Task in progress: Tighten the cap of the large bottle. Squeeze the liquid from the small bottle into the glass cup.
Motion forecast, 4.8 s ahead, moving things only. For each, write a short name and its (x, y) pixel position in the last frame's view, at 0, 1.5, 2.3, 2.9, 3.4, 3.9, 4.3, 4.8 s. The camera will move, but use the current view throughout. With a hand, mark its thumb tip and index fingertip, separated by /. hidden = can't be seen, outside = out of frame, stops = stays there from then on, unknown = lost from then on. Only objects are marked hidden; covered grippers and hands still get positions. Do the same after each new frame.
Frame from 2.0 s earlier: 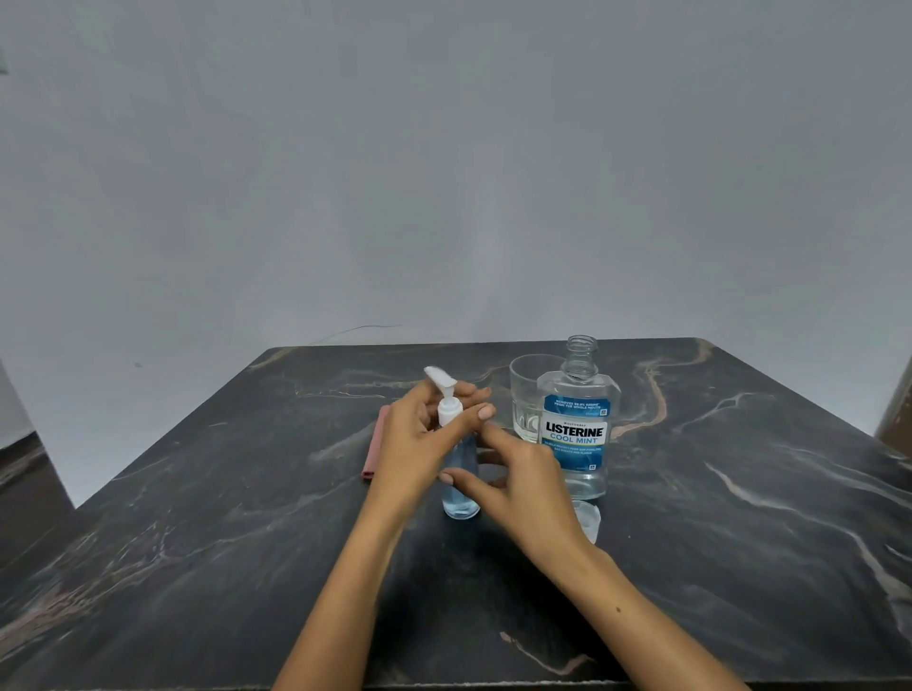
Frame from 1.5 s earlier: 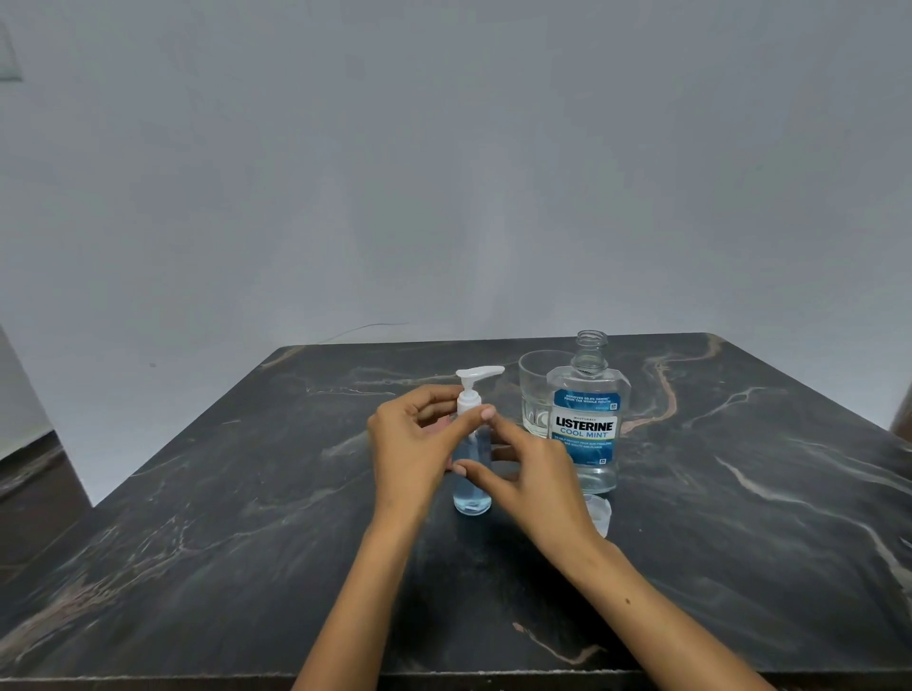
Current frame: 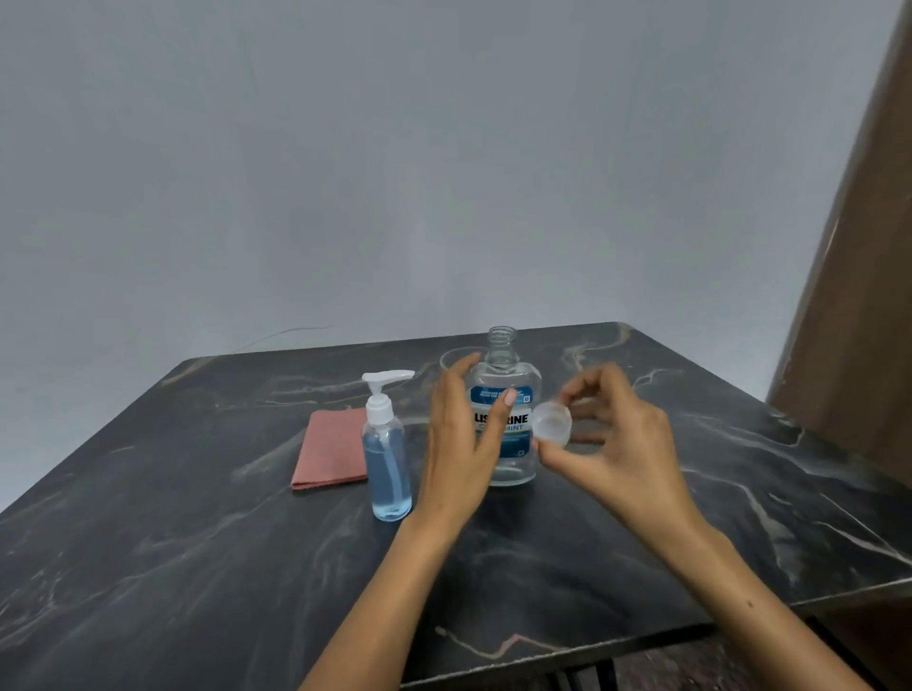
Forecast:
small bottle of blue liquid: (388, 470) (388, 470) (388, 470) (388, 470) (388, 470) (388, 470) (370, 464) (368, 469)
large Listerine bottle: (503, 415) (500, 415) (498, 418) (557, 425) (506, 423) stops
translucent bottle cap: (550, 422) (504, 338) (507, 344) (543, 342) (573, 340) stops
clear glass cup: (453, 362) (453, 362) (453, 362) (453, 362) (453, 362) (453, 362) (434, 407) (426, 447)
left hand: (510, 392)/(481, 353) (503, 397)/(482, 357) (506, 399)/(487, 360) (569, 395)/(538, 366) (473, 424)/(464, 407) (412, 433)/(385, 414) (407, 433)/(384, 420) (380, 429)/(378, 409)
right hand: (534, 443)/(563, 401) (483, 355)/(483, 322) (496, 365)/(488, 331) (491, 316)/(495, 306) (456, 354)/(458, 345) (445, 380)/(492, 330) (434, 396)/(481, 344) (421, 443)/(461, 364)

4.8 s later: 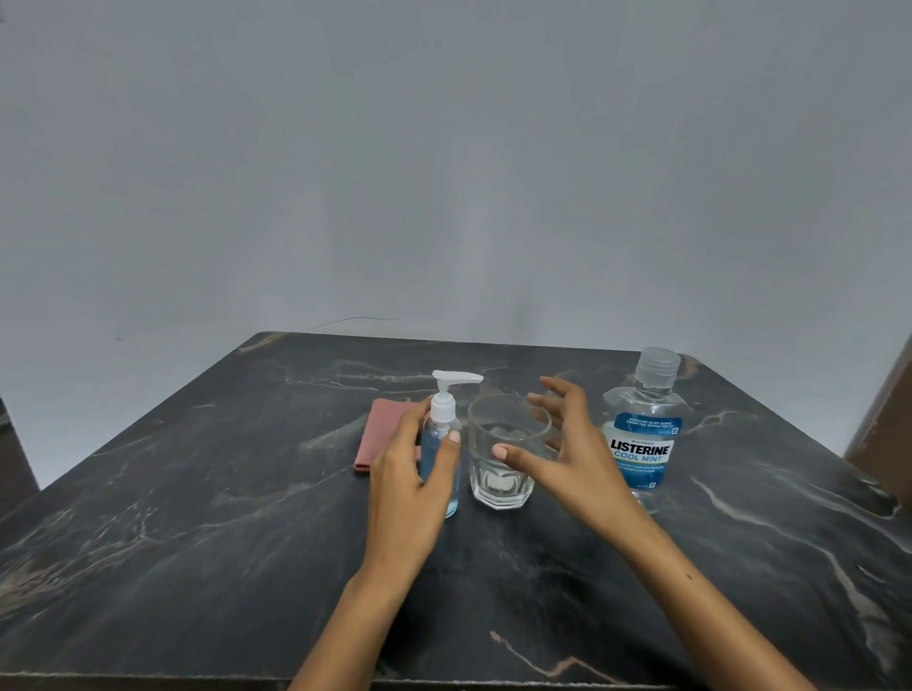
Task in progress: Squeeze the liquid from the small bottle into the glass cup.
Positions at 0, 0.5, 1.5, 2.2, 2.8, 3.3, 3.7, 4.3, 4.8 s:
small bottle of blue liquid: (439, 463) (451, 480) (566, 489) (611, 494) stops
white pump head: (445, 390) (454, 400) (580, 412) (579, 384) (530, 396) (526, 398) stops
left hand: (455, 426)/(454, 406) (488, 448)/(445, 421) (528, 470)/(486, 396) (521, 471)/(470, 404) stops
right hand: (491, 447)/(537, 374) (473, 477)/(475, 419) (529, 486)/(577, 405) (570, 428)/(560, 353) (527, 396)/(512, 386) stops

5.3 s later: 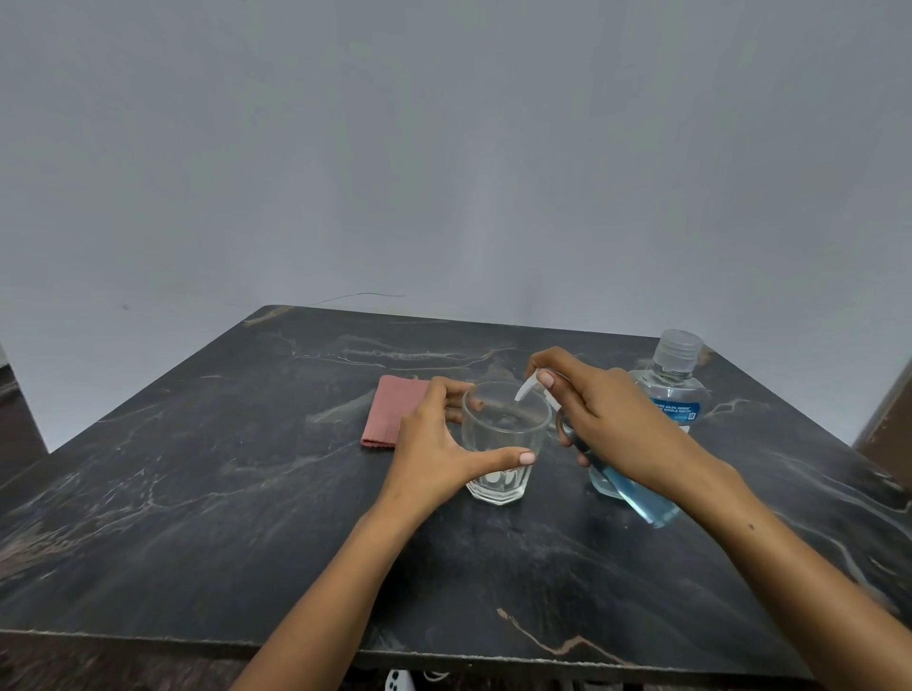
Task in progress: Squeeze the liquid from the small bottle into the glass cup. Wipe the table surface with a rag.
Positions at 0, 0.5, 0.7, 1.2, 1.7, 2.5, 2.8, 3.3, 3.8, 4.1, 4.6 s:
small bottle of blue liquid: (627, 482) (629, 484) (627, 484) (626, 488) (605, 468) (544, 430) (535, 389) (539, 378) (542, 378) (545, 385) (545, 385)
white pump head: (533, 382) (533, 378) (539, 385) (539, 379) (583, 357) (566, 356) (552, 329) stops
clear glass cup: (502, 442) (502, 441) (502, 442) (501, 441) (503, 441) (484, 404) (481, 384) stops
left hand: (535, 456)/(479, 388) (535, 456)/(480, 387) (534, 456)/(478, 387) (536, 457)/(479, 386) (536, 456)/(479, 388) (509, 415)/(461, 362) (500, 393)/(460, 347) (501, 389)/(466, 341) (500, 389)/(459, 334) (493, 369)/(443, 319) (477, 395)/(464, 370)
right hand: (538, 372)/(525, 378) (540, 375)/(523, 367) (543, 367)/(536, 380) (544, 368)/(534, 372) (555, 377)/(570, 328) (523, 409)/(562, 352) (518, 376)/(550, 327) (522, 369)/(553, 331) (524, 364)/(565, 327) (525, 381)/(569, 338) (596, 490)/(661, 447)

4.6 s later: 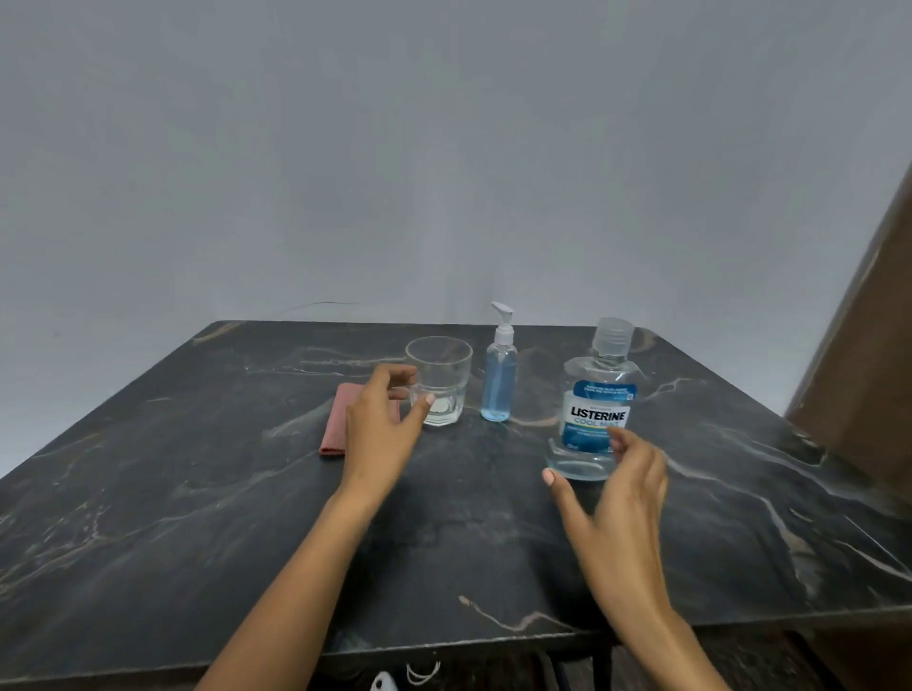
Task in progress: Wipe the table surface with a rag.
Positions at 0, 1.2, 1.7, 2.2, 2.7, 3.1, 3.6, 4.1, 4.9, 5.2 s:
large Listerine bottle: (596, 413) (562, 358) stops
folded pink rag: (339, 419) (339, 419) (339, 419) (365, 404) (363, 406) (545, 424) (456, 501) (581, 460) (611, 484) (578, 465)
left hand: (432, 395)/(417, 372) (421, 394)/(412, 384) (323, 372)/(315, 364) (308, 381)/(302, 373) (329, 397)/(329, 390) (392, 492)/(397, 475) (397, 512)/(394, 468) stops
right hand: (547, 475)/(603, 428) (518, 397)/(583, 361) (413, 394)/(429, 335) (326, 441)/(348, 401) (376, 384)/(356, 389) (573, 392)/(552, 403) (454, 530)/(434, 497) (559, 476)/(549, 455) (579, 501)/(590, 461) (545, 480)/(560, 446)

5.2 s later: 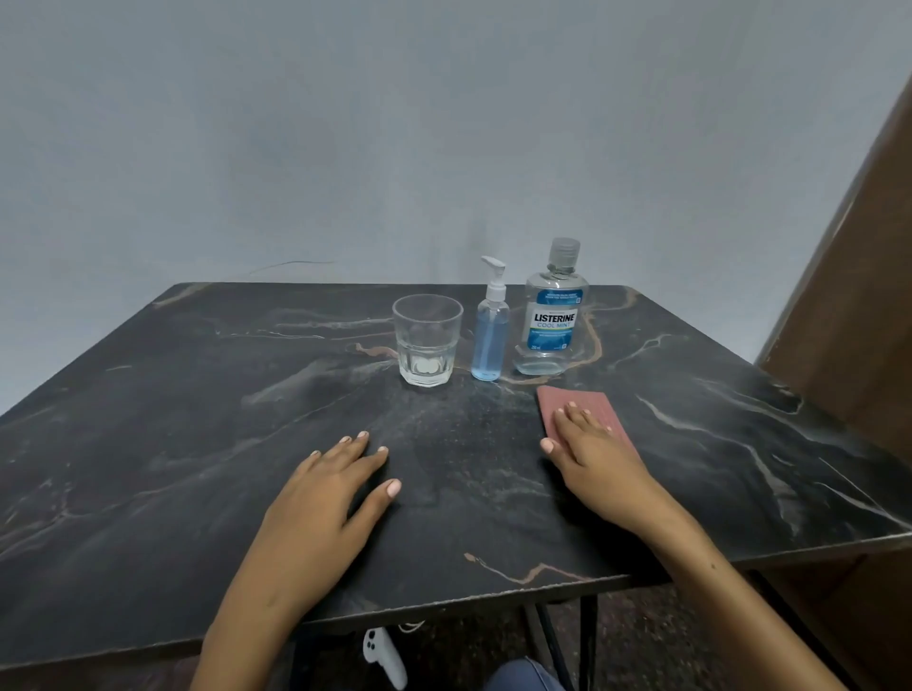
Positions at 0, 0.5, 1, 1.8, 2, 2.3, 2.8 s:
folded pink rag: (579, 420) (433, 434) (392, 538) (361, 386) (332, 379) (343, 371) (346, 362)
left hand: (394, 474)/(390, 429) (322, 434)/(330, 407) (309, 439)/(320, 422) (302, 384)/(323, 379) (299, 366)/(318, 351) (354, 408)/(350, 383) (327, 396)/(343, 369)
right hand: (541, 437)/(554, 403) (394, 455)/(398, 416) (425, 574)/(376, 541) (332, 398)/(338, 385) (340, 370)/(328, 375) (360, 411)/(347, 380) (351, 399)/(337, 376)

